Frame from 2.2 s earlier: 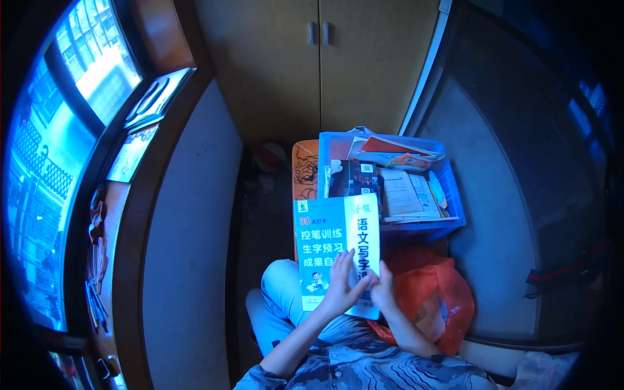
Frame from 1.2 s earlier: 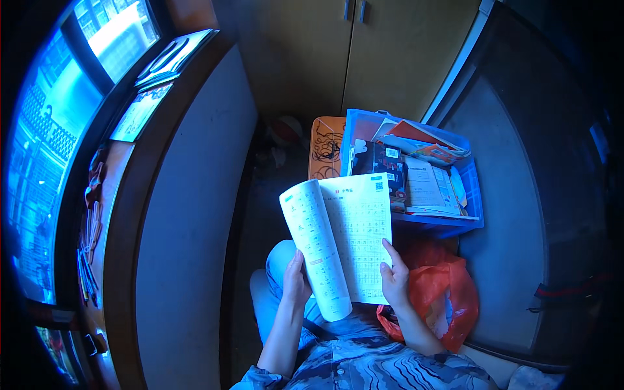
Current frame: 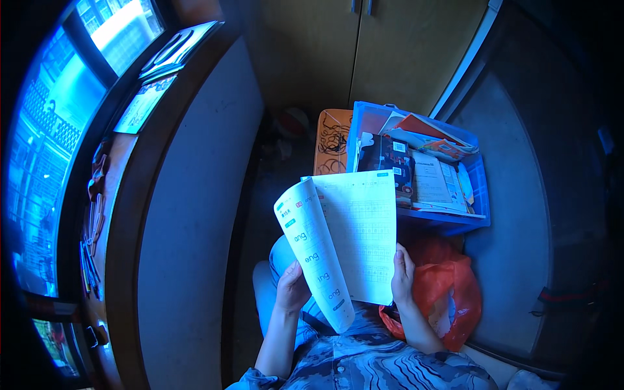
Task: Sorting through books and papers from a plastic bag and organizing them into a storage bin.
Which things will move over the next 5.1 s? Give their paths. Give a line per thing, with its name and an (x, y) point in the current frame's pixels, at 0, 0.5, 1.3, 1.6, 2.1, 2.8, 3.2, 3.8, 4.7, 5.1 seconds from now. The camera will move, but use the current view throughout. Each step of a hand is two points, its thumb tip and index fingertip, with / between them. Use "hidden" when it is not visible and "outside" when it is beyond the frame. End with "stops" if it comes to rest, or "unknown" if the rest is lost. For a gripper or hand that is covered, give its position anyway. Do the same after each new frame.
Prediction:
blue and white writing workbook: (341, 244) (339, 245) (344, 246) (341, 237) (341, 235) (334, 291) (323, 274) (321, 277) (326, 294) (322, 294)
left hand: (298, 264)/(315, 250) (294, 265)/(311, 255) (303, 263)/(321, 254) (323, 259)/(330, 262) (331, 246)/(337, 251) (327, 274)/(328, 265) (309, 259)/(310, 258) (298, 252)/(299, 255) (329, 262)/(321, 256) (317, 277)/(322, 275)
right hand: (401, 251)/(388, 243) (397, 251)/(388, 245) (400, 251)/(389, 243) (379, 260)/(375, 256) (372, 263)/(369, 251) (344, 275)/(344, 271) (326, 257)/(326, 255) (325, 293)/(329, 291) (330, 243)/(333, 240) (326, 246)/(327, 253)

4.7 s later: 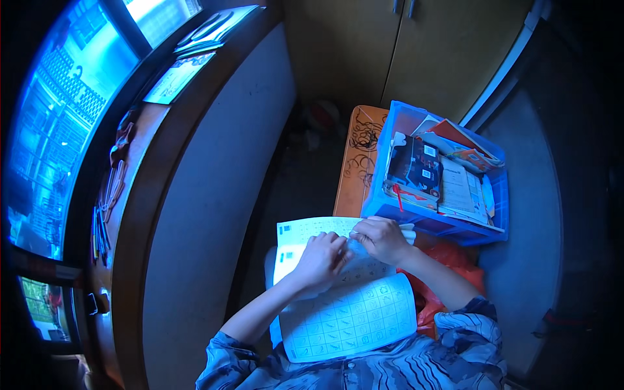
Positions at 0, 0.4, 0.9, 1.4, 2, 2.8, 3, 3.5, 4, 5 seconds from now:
blue and white writing workbook: (343, 288) (338, 287) (334, 288) (332, 285) (326, 318) (322, 306) (401, 252) (415, 260) (395, 225) (393, 224)
left hand: (351, 255)/(344, 248) (336, 269)/(342, 268) (332, 310)/(335, 308) (304, 196)/(305, 191) (234, 264)/(257, 258) (269, 310)/(265, 282) (310, 266)/(307, 238) (356, 249)/(372, 237) (366, 233)/(363, 218) (370, 231)/(369, 224)
right hand: (355, 236)/(358, 234) (347, 240)/(347, 247) (372, 223)/(373, 232) (316, 204)/(323, 203) (334, 327)/(337, 305) (379, 290)/(371, 283) (490, 301)/(458, 259) (444, 292)/(440, 282) (437, 241)/(444, 223) (396, 293)/(396, 261)

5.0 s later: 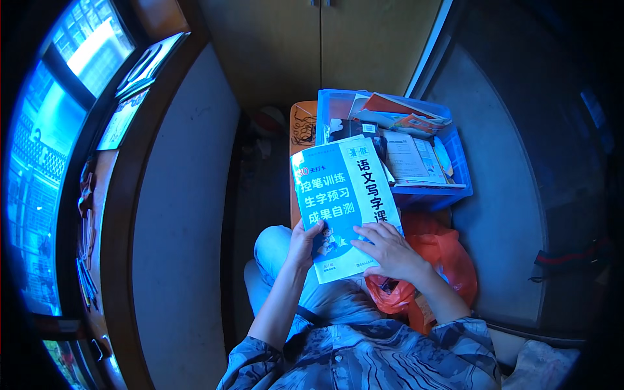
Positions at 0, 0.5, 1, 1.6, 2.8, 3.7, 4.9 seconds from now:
blue and white writing workbook: (344, 208) (347, 207) (345, 202) (350, 203) (304, 204) (325, 213) (358, 199)
left hand: (323, 220)/(322, 213) (321, 218)/(322, 212) (337, 276)/(306, 241) (314, 258)/(312, 249) (323, 256)/(320, 251) (325, 263)/(324, 266) (326, 270)/(331, 249)
right hand: (366, 274)/(355, 242) (374, 264)/(376, 263) (364, 258)/(366, 254) (322, 304)/(316, 297) (350, 250)/(339, 216) (335, 185)/(337, 184) (413, 216)/(392, 208)

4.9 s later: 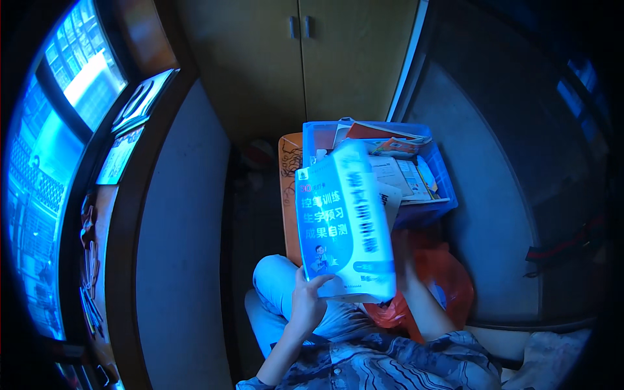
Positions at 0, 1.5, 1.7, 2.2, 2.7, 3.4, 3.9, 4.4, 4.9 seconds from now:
blue and white writing workbook: (345, 224) (433, 324) (423, 317) (428, 264) stops
red plastic bag: (434, 288) (423, 291) (423, 299) (427, 276) (404, 261) (408, 282) stops
colorful children's picture book: (395, 146) (395, 146) (395, 146) (395, 146) (378, 142) (347, 223) (335, 235) (332, 235) (329, 236)
left hand: (322, 293)/(324, 273) (381, 290)/(379, 287) (391, 315)/(392, 310) (360, 283)/(364, 286) (348, 287)/(354, 276) (314, 241)/(323, 230) (326, 259)/(300, 236) (309, 248)/(312, 246) (295, 248)/(306, 243)
right hand: (400, 234)/(380, 229) (446, 328)/(444, 321) (424, 301)/(422, 295) (485, 252)/(486, 244) (399, 144)/(401, 142) (350, 268)/(349, 257) (361, 258)/(363, 245) (352, 259)/(364, 234) (371, 242)/(366, 242)

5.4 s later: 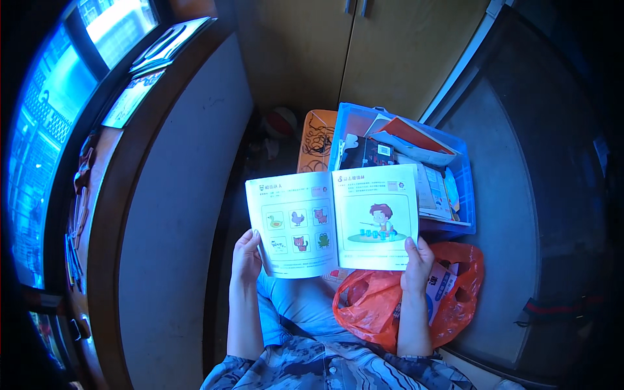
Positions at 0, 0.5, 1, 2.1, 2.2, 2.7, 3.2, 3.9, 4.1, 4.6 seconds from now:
colorful children's picture book: (333, 220) (347, 222) (339, 219) (370, 218) (372, 215) (474, 263) (431, 312) (420, 309) (422, 309) (414, 303)
left hand: (258, 229)/(265, 226) (289, 230)/(302, 223) (267, 223)/(279, 219) (342, 231)/(349, 232) (349, 229)/(355, 231) (426, 298)/(425, 272) (421, 302)/(431, 290) (406, 300)/(408, 295) (403, 301)/(407, 296) (407, 287)/(410, 281)
right hand: (408, 239)/(402, 233) (411, 242)/(406, 235) (418, 238)/(408, 234) (402, 235)/(396, 230) (405, 223)/(398, 223) (504, 263)/(499, 260) (434, 305)/(432, 304) (410, 292)/(408, 297) (410, 292)/(408, 299) (417, 292)/(417, 286)

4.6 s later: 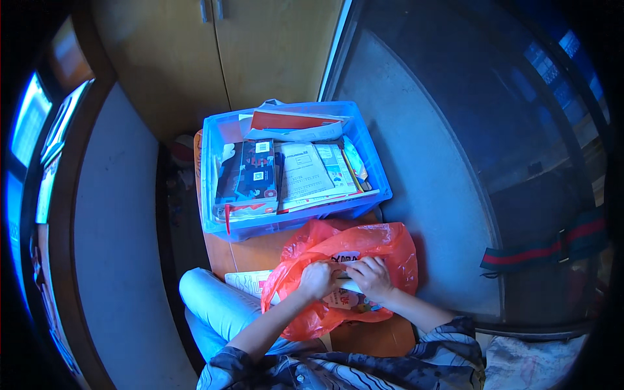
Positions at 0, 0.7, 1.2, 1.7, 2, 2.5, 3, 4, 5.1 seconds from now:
red plastic bag: (343, 275) (343, 275) (343, 275) (343, 275) (343, 275) (343, 275) (332, 274) (309, 271) (327, 288)
colorful children's picture book: (351, 291) (347, 291) (344, 300) (335, 289) (338, 300) (340, 296) (325, 317) (328, 275) (328, 275)
left hand: (340, 275)/(343, 268) (329, 263)/(325, 264) (331, 257)/(333, 253) (331, 272)/(332, 269) (314, 253)/(313, 253) (304, 272)/(305, 252) (269, 322)/(271, 320) (268, 323)/(269, 297) (252, 333)/(270, 290)
right hand: (352, 277)/(350, 272) (351, 311)/(350, 306) (350, 270)/(354, 266) (343, 280)/(343, 277) (369, 335)/(367, 331) (360, 247)/(358, 238) (369, 332)/(363, 322) (352, 155)/(355, 153) (353, 311)/(355, 308)

